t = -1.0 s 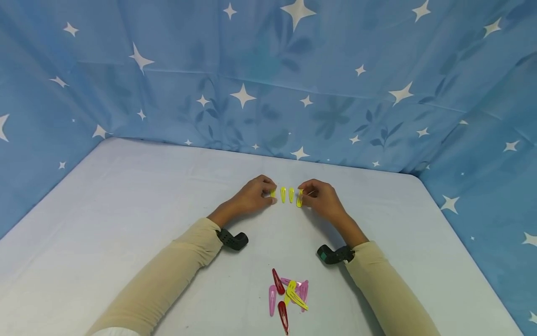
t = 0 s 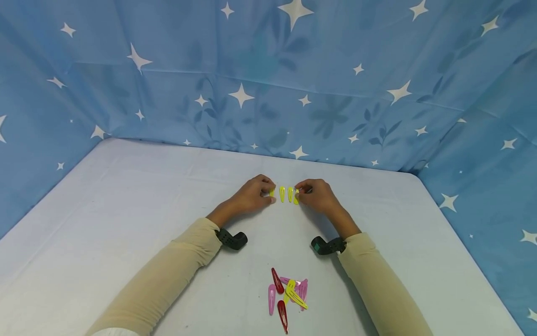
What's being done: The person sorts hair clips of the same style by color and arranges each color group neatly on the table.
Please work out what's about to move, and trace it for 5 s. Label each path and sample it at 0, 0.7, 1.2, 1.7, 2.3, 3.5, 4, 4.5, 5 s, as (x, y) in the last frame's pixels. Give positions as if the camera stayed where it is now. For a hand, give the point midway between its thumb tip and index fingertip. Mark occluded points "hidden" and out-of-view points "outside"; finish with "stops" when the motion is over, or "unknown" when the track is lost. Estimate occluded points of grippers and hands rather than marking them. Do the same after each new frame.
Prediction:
right hand: (301, 192) (308, 193) (312, 202) (311, 221) (315, 239) (298, 275) (292, 287) (291, 291) (297, 284)

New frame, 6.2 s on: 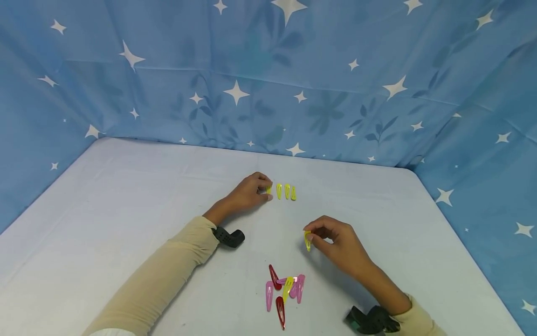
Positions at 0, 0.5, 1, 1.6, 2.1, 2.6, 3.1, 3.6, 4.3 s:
yellow snap hair clip: (307, 241) (311, 231) (311, 221) (312, 215) (311, 210) (305, 204) (304, 199) (301, 195) (301, 194)
right hand: (310, 236) (314, 226) (315, 217) (316, 211) (314, 206) (309, 198) (308, 194) (306, 190) (306, 188)

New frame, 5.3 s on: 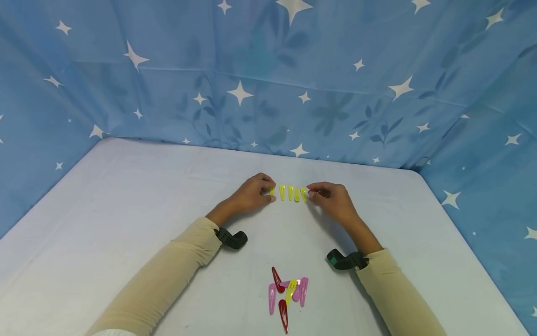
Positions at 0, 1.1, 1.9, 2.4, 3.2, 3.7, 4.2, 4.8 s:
right hand: (314, 191) (304, 231) (300, 258) (301, 264) (295, 280) (291, 286) stops

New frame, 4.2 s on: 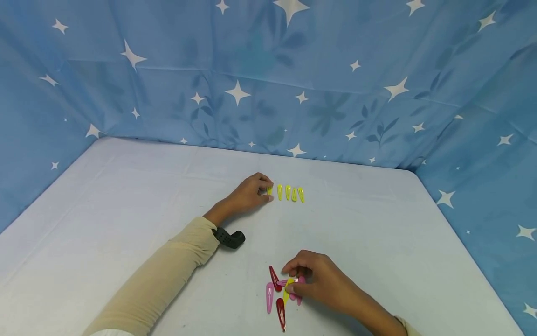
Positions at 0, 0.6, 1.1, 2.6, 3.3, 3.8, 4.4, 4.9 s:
yellow snap hair clip: (288, 289) (288, 289) (289, 283) (299, 248) (305, 241) (312, 229) (316, 215) (317, 208)
right hand: (289, 285) (289, 286) (290, 282) (301, 253) (307, 241) (314, 230) (319, 212) (322, 205)

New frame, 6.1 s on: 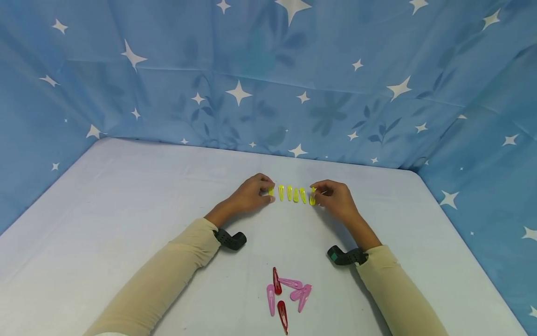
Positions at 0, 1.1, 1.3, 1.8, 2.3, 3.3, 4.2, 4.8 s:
left hand: (279, 191) (279, 191) (279, 191) (279, 191) (280, 191) (281, 189) (291, 205) (285, 259)
right hand: (317, 191) (313, 194) (313, 194) (315, 191) (317, 191) (307, 223) (300, 245) (294, 264)

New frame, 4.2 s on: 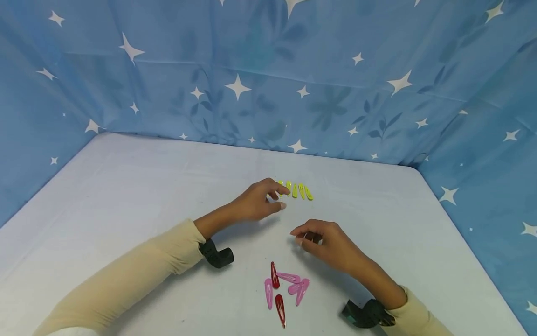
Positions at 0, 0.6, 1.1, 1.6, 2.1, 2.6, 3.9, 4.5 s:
pink snap hair clip: (268, 293) (268, 293) (269, 294) (268, 292) (275, 267) (267, 250) (268, 220) (268, 214)
pink snap hair clip: (289, 277) (289, 277) (289, 277) (285, 276) (286, 274) (290, 258) (291, 233) (289, 217)
left hand: (290, 200) (283, 254) (276, 286) (274, 291) (277, 264) (280, 239) (277, 213) (275, 208)
right hand: (299, 240) (292, 259) (288, 272) (290, 279) (289, 271) (292, 257) (294, 229) (292, 214)

